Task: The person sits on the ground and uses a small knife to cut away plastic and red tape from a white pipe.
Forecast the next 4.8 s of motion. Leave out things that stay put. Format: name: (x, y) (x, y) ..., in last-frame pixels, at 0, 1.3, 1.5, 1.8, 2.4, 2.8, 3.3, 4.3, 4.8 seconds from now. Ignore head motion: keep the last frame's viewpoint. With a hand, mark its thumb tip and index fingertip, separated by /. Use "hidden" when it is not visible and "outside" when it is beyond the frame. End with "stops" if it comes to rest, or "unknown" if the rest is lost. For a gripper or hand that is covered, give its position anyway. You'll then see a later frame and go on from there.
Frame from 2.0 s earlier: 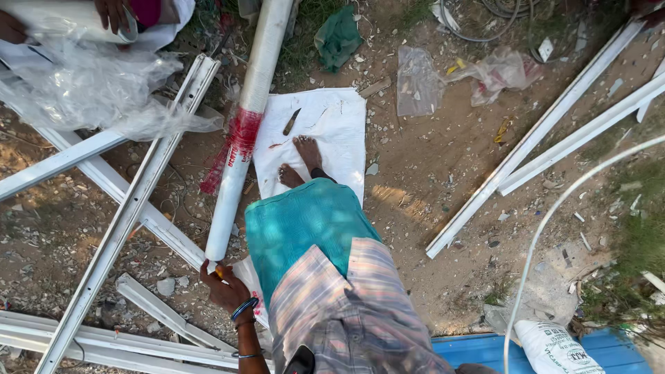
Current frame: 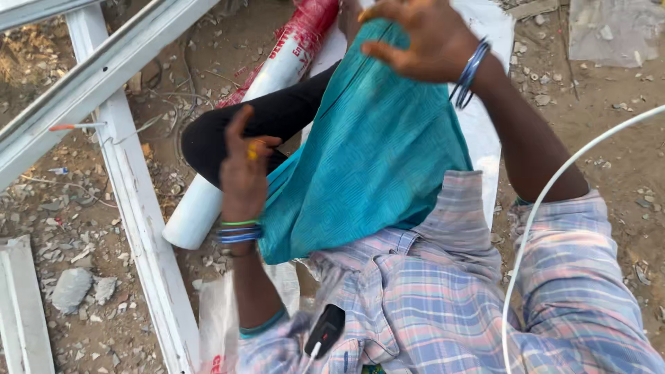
left hand: (264, 135)/(243, 104) (311, 59)/(262, 60) (316, 55)/(273, 60) (331, 112)/(307, 109) (221, 101)/(200, 84) (351, 65)/(337, 57) (374, 100)/(367, 96) (224, 52)/(212, 44) (234, 38)/(214, 29)
right hand: (373, 57)/(371, 23) (378, 58)/(385, 54) (377, 71)/(385, 70) (383, 72)/(387, 68) (371, 96)/(376, 88) (364, 110)/(373, 107) (373, 108)/(383, 106) (346, 118)/(348, 115) (307, 96)/(298, 65)

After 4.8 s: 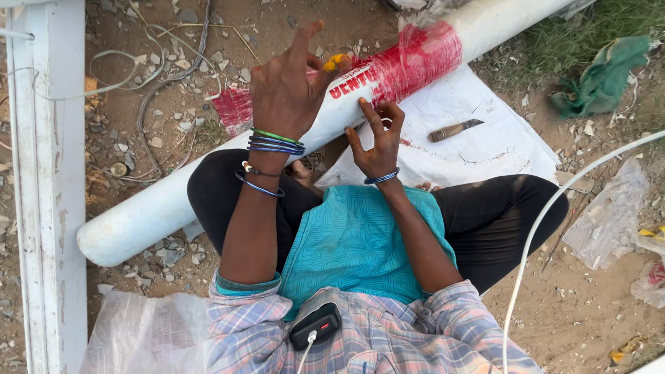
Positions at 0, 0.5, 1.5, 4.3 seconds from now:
white pipe with red tape: (376, 81) (376, 81) (368, 60) (342, 109)
clear plastic wrap with red print: (353, 85) (353, 85) (348, 67) hidden
left hand: (346, 64)/(315, 23) (267, 74)/(250, 56) (249, 66)/(231, 49) (253, 131)/(239, 135)
right hand: (348, 132)/(363, 103) (350, 139)/(355, 116) (270, 79)/(282, 79) (331, 297)/(324, 242)

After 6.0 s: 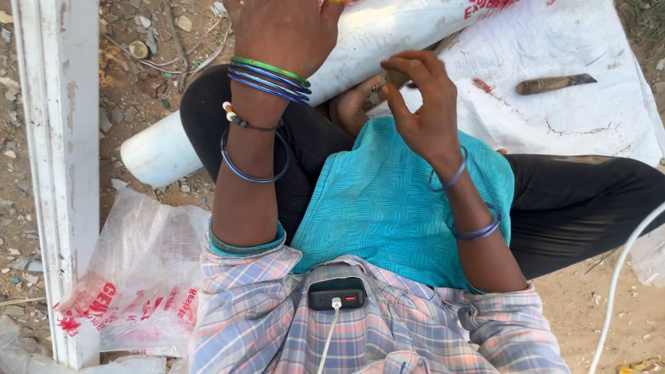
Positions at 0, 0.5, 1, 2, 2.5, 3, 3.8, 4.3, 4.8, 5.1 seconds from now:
small wooden-handled knife: (555, 83) (555, 83) (555, 83) (555, 83) (560, 73) (523, 42) (527, 33) (529, 28) (516, 34) (502, 11)
left hand: outside/(312, 10) outside/(296, 13) outside/(300, 3) (418, 24)/(419, 15) (420, 13)/(418, 1) outside outside outside outside outside
right hand: (384, 89)/(382, 63) (343, 29)/(340, 21) (392, 1)/outside (533, 55)/(545, 48) (566, 64)/(593, 58) (532, 52)/(560, 38) (550, 39)/(548, 24) (550, 32)/(553, 17) (526, 31)/(525, 26) (523, 18)/(525, 3)

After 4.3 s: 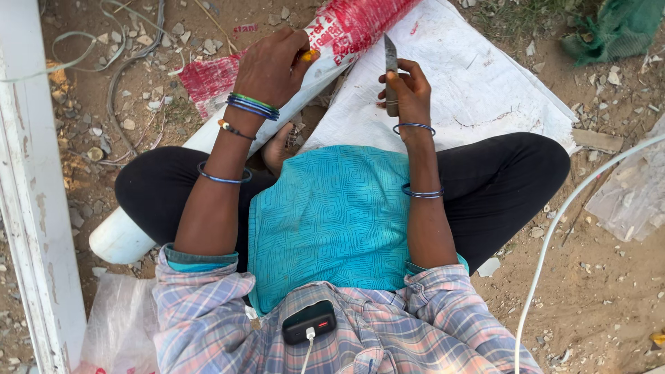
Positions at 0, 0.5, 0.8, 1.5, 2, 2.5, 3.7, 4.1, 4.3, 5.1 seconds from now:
small wooden-handled knife: (391, 75) (382, 82) (363, 71) (359, 48) (365, 67) (372, 95) (370, 83) (366, 79) (372, 79) (372, 75)
clear plastic wrap with red print: (324, 37) (329, 40) (329, 43) (317, 38) (305, 25) (284, 31) (305, 53) (295, 22) (295, 22) (304, 80)
left hand: (317, 55)/(304, 50) (336, 41)/(314, 39) (331, 41)/(319, 41) (326, 31)/(316, 41) (291, 7)/(280, 41) outside/(254, 17) (336, 61)/(305, 17) (303, 17)/(283, 8) (300, 21)/(280, 12) (322, 107)/(324, 93)
right hand: (389, 74)/(389, 64) (370, 78)/(371, 75) (361, 71)/(359, 63) (357, 60)/(345, 36) (356, 70)/(361, 48) (367, 87)/(367, 81) (363, 86)/(362, 80) (365, 82)/(364, 72) (370, 82)/(372, 72) (372, 89)/(377, 77)

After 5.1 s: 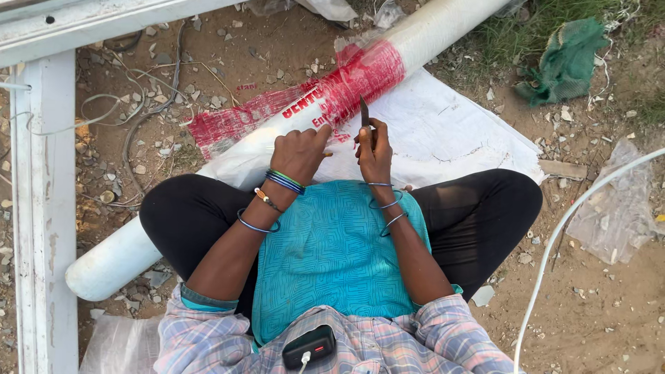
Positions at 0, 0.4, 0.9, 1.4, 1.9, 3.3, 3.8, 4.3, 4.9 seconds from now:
white pipe with red tape: (335, 98) (335, 98) (335, 98) (335, 98) (335, 98) (335, 98) (317, 104) (324, 103) (330, 101)
small wooden-handled knife: (366, 125) (345, 131) (336, 113) (357, 139) (351, 120) (313, 71) (307, 77) (342, 114) (352, 110)
clear plastic wrap with red print: (303, 121) (303, 133) (306, 140) (305, 137) (307, 135) (301, 113) (284, 89) (289, 85) (298, 93)
left hand: (321, 145)/(322, 134) (319, 158)/(316, 160) (326, 160)/(324, 163) (323, 156)/(321, 160) (323, 157)/(324, 163) (315, 143)/(295, 94) (301, 92)/(291, 93) (302, 87)/(298, 91) (312, 93)/(308, 93)
right hand: (362, 130)/(365, 121) (344, 139)/(340, 115) (331, 114)/(321, 103) (358, 153)/(353, 138) (348, 126)/(340, 105) (304, 74)/(311, 66) (300, 78)/(304, 68) (330, 107)/(330, 98) (344, 120)/(354, 109)

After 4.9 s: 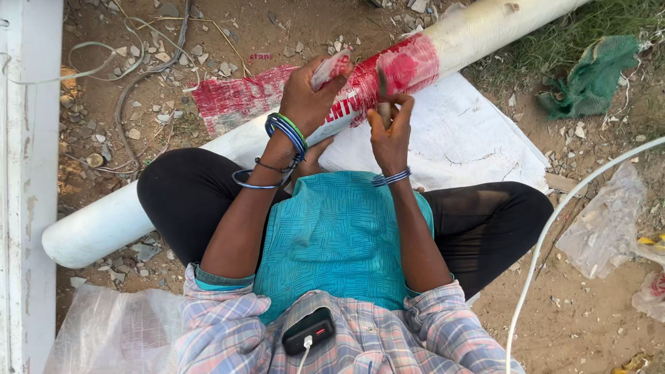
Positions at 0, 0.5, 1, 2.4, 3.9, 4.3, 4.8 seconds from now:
small wooden-handled knife: (383, 99) (368, 99) (365, 102) (374, 104) (366, 144) (390, 128) (375, 69)
clear plastic wrap with red print: (330, 71) (337, 84) (324, 84) (301, 75) (306, 93) (286, 90) (293, 78)
left hand: (348, 74)/(342, 71) (357, 109)/(348, 86) (351, 88)/(338, 98) (339, 102)/(333, 87) (339, 127)/(340, 117) (332, 106)/(331, 101) (331, 134)/(325, 110)
right hand: (373, 108)/(386, 97) (368, 109)/(376, 91) (362, 109)/(370, 94) (377, 108)/(375, 104) (361, 148)/(371, 121) (382, 135)/(386, 130) (369, 59)/(380, 49)

